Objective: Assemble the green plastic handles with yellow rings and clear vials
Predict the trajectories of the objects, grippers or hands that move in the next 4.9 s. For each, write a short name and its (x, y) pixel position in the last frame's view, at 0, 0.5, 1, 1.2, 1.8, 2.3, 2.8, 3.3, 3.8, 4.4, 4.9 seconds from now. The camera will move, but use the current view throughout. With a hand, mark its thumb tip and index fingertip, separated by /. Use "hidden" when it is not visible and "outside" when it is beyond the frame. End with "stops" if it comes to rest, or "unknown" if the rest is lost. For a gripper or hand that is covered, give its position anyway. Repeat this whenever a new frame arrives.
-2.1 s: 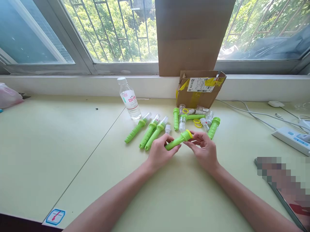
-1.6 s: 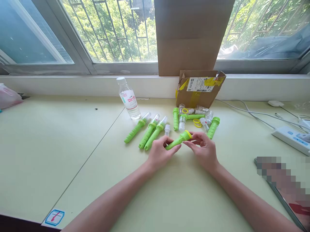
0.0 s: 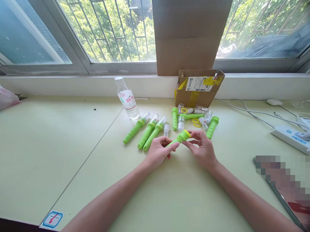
left hand: (180, 143)/(174, 147) (180, 142)/(175, 148) (181, 147)/(179, 142) (182, 147)/(179, 144) (182, 146)/(178, 144) (181, 144)/(172, 144) (179, 142)/(171, 146) (179, 143)/(172, 146) (178, 141)/(178, 148) (179, 144)/(174, 139) (178, 144)/(173, 142)

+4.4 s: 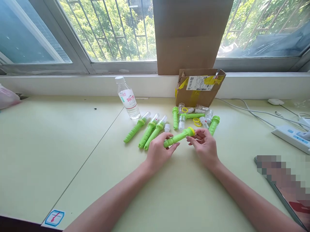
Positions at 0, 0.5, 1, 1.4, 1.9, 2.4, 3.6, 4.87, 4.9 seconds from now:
left hand: (179, 143)/(175, 138) (179, 143)/(174, 141) (178, 141)/(172, 142) (178, 140)/(172, 142) (178, 138)/(171, 143) (179, 142)/(174, 141) (177, 139)/(174, 144) (178, 140)/(173, 141) (179, 141)/(173, 141)

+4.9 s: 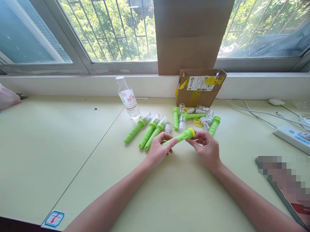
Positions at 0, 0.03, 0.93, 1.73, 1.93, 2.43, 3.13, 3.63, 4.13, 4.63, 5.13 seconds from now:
left hand: (179, 140)/(173, 141) (180, 141)/(173, 141) (178, 139)/(174, 145) (177, 138)/(174, 148) (179, 141)/(175, 149) (182, 143)/(173, 146) (181, 142)/(176, 152) (179, 141)/(177, 150) (180, 141)/(177, 148) (182, 144)/(173, 146) (180, 143)/(176, 148)

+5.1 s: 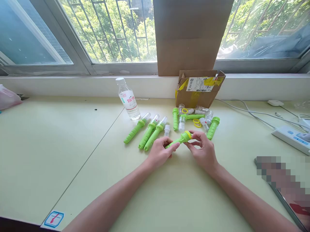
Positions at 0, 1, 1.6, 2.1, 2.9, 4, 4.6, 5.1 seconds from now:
left hand: (180, 144)/(175, 149) (177, 140)/(176, 150) (177, 139)/(176, 151) (182, 148)/(177, 146) (180, 145)/(177, 149) (179, 142)/(180, 150) (184, 149)/(175, 146) (182, 146)/(176, 148)

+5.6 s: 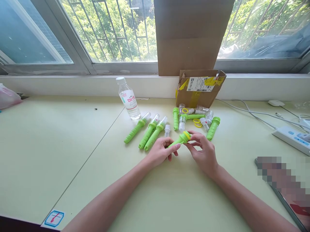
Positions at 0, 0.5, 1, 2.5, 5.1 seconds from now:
green plastic handle: (178, 142) (179, 142) (179, 142) (177, 144) (154, 173)
yellow ring: (187, 135) (187, 135) (187, 136) (186, 135) (165, 167)
left hand: (181, 145)/(178, 149) (180, 142)/(179, 152) (183, 146)/(176, 144) (180, 142)/(178, 148) (152, 181)/(156, 175)
right hand: (186, 143)/(189, 141) (187, 143)/(190, 141) (187, 143)/(190, 142) (184, 147)/(189, 139) (181, 155)/(178, 150)

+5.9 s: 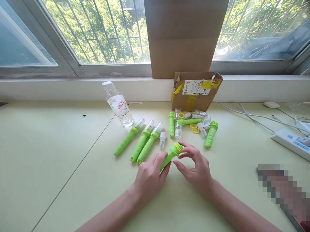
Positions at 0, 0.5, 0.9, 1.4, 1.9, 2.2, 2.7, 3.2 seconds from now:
right hand: (176, 161)/(182, 153) (177, 158)/(182, 154) (177, 156)/(181, 152) stops

